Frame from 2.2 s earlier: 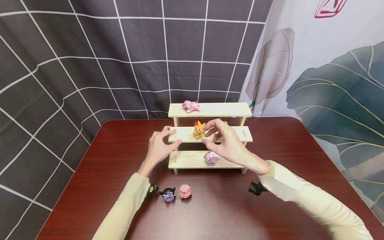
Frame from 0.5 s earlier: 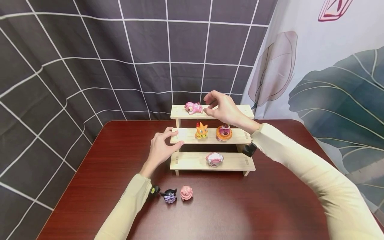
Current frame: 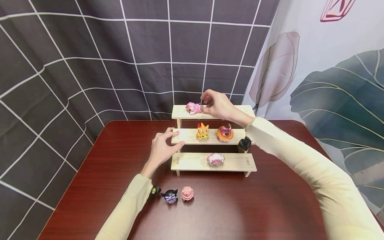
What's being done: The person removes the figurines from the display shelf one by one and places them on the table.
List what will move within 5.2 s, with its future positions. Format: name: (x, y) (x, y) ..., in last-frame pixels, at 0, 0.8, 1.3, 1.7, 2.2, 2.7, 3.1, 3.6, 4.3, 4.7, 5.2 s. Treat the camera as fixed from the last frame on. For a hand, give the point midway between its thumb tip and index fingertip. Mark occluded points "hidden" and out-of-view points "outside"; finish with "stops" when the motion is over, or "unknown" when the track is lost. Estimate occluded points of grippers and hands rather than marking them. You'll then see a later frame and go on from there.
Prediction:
pink lying bear figurine: (194, 108) (194, 108) (194, 108) (193, 108) (194, 108) (194, 108) (196, 107) (198, 106) (203, 109) (205, 111) (207, 117)
right hand: (205, 104) (200, 107) (198, 108) (198, 108) (198, 108) (199, 109) (200, 108) (204, 107) (209, 110) (211, 112) (214, 118)

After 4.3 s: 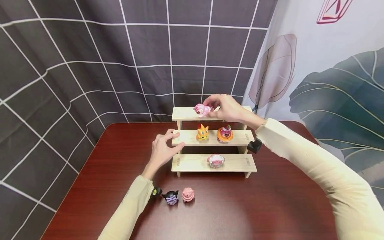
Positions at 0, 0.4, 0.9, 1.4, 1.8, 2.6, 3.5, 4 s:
pink lying bear figurine: (203, 110) (205, 113) (207, 118) (209, 124) (210, 131) (213, 144) (213, 158) (212, 165)
right hand: (208, 111) (211, 114) (213, 119) (216, 125) (216, 132) (220, 146) (220, 159) (218, 165)

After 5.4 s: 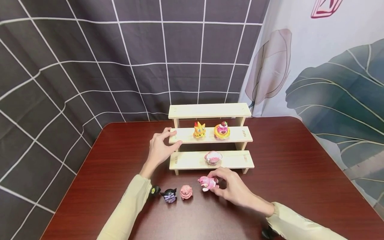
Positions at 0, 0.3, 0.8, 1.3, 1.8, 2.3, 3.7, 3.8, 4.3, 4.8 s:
pink lying bear figurine: (208, 183) (206, 185) (205, 188) (204, 190) stops
right hand: (212, 184) (210, 186) (209, 190) (208, 192) (207, 192) (207, 194) (232, 169) (235, 164) (238, 141) (232, 131)

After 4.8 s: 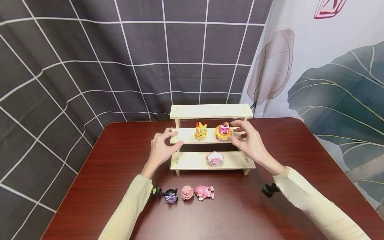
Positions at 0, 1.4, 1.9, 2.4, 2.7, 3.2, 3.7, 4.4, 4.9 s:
pink bear in orange tart figurine: (223, 132) (224, 132) (225, 133) (228, 137) (229, 139) (233, 146) (236, 156) (234, 170) (232, 176)
right hand: (234, 131) (227, 129) (228, 131) (231, 135) (232, 138) (236, 144) (238, 156) (236, 170) (235, 177)

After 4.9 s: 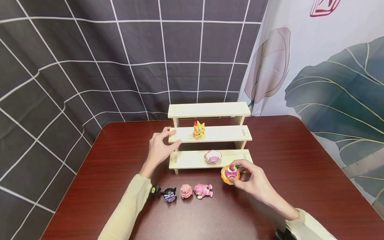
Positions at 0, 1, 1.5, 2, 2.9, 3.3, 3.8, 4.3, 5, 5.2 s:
pink bear in orange tart figurine: (230, 174) (226, 183) (225, 185) stops
right hand: (233, 175) (229, 183) (228, 186) (227, 187) (228, 187) (229, 186) (237, 173) (230, 149) (213, 131) (209, 129)

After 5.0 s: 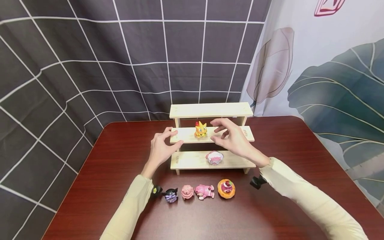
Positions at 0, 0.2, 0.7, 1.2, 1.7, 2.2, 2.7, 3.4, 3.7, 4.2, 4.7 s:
yellow fox figurine: (201, 130) (201, 130) (201, 130) (201, 130) (201, 130) (202, 130) (207, 131) (217, 134) (221, 137) (228, 143) (234, 151)
right hand: (214, 131) (211, 129) (206, 128) (202, 128) (203, 130) (204, 131) (210, 133) (221, 137) (226, 140) (233, 146) (238, 153)

